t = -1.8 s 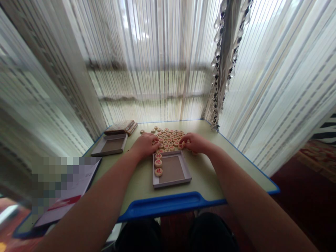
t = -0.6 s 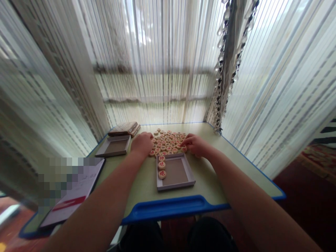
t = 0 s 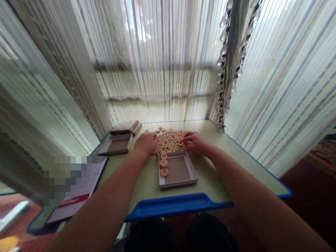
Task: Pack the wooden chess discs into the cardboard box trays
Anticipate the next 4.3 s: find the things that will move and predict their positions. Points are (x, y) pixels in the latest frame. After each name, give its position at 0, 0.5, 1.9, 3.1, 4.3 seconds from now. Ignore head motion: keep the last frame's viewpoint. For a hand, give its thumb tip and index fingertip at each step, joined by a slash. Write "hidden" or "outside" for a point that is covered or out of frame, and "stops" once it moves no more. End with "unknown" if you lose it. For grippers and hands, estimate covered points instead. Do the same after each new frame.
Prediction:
left hand: (158, 136)/(155, 139) (149, 142)/(151, 141) (144, 152)/(144, 147) (147, 141)/(154, 137) (159, 148)/(161, 148)
right hand: (186, 144)/(178, 143) (187, 146)/(180, 149) (192, 141)/(188, 140) (186, 144)/(180, 144) (193, 141)/(199, 146)

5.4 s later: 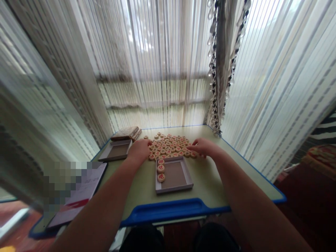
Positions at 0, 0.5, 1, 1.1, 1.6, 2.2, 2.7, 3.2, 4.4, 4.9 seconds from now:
left hand: (147, 147)/(151, 146) (146, 150)/(148, 146) (149, 150)/(150, 151) (149, 150)/(150, 152) (148, 148)/(152, 145) (148, 149)/(152, 147) (147, 149)/(151, 148) (148, 150)/(153, 149) (144, 145)/(150, 143) (135, 141)/(138, 141)
right hand: (187, 149)/(192, 150) (190, 144)/(192, 145) (189, 145)/(189, 146) (189, 145)/(189, 146) (189, 144)/(188, 142) (189, 142)/(189, 141) (189, 145)/(191, 146) (183, 151)/(182, 150) (180, 145)/(178, 145) (178, 144)/(175, 142)

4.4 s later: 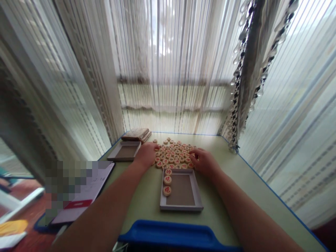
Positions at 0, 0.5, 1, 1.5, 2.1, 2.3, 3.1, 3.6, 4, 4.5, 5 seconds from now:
round wooden chess disc with red character: hidden hidden hidden hidden hidden hidden hidden (192, 159) (192, 158) (191, 157) (180, 181)
left hand: (153, 150)/(159, 149) (144, 145)/(147, 144) (149, 151)/(153, 149) (162, 154)/(166, 153) (165, 157)/(169, 156) (165, 156)/(169, 155) (166, 157)/(170, 157) (166, 158)/(169, 158) (165, 157)/(169, 159) (164, 156)/(165, 158) (161, 164)/(160, 170)
right hand: (191, 156)/(189, 155) (189, 155)/(185, 152) (191, 155)/(187, 153) (191, 155)/(189, 153) (197, 154)/(196, 144) (198, 154)/(197, 146) (192, 155)/(189, 153) (190, 162)/(189, 160) (188, 161)/(191, 160) (189, 161)/(190, 159) (181, 186)/(178, 182)

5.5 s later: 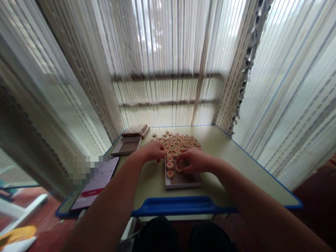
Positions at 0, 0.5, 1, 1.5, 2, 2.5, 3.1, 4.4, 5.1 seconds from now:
round wooden chess disc with red character: (179, 168) (179, 169) (173, 172) stops
right hand: (182, 170)/(179, 165) (180, 171)/(183, 169) (175, 175)/(176, 171) (174, 177)/(175, 173) (173, 176)/(178, 177) (172, 171)/(176, 170) (179, 149)/(180, 153) (189, 149)/(186, 149) (185, 148)/(186, 147)

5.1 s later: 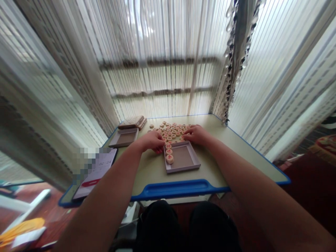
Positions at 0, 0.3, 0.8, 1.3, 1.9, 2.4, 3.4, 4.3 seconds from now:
round wooden chess disc with red character: hidden (183, 138) (183, 136) (181, 151) (180, 157) (180, 161) (177, 165) (173, 167)
right hand: (182, 137)/(183, 135) (182, 139)/(181, 136) (182, 137)/(182, 135) (181, 152)/(182, 150) (181, 155)/(179, 152) (182, 158)/(181, 156) (181, 163)/(178, 161) (177, 167)/(176, 162)

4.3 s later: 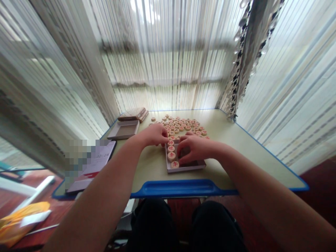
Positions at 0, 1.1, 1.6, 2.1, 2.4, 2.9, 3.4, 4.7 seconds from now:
left hand: (167, 141)/(166, 144) (167, 142)/(166, 144) (167, 142)/(166, 144) (166, 141)/(165, 143) (167, 140)/(166, 142) (172, 134)/(169, 139) (172, 125)/(167, 136) (168, 123)/(164, 130)
right hand: (180, 164)/(179, 158) (176, 160)/(183, 155) (177, 160)/(183, 155) (180, 152)/(181, 150) (189, 140)/(184, 140) (192, 134)/(188, 136) (196, 131)/(191, 129) (192, 135)/(190, 136)

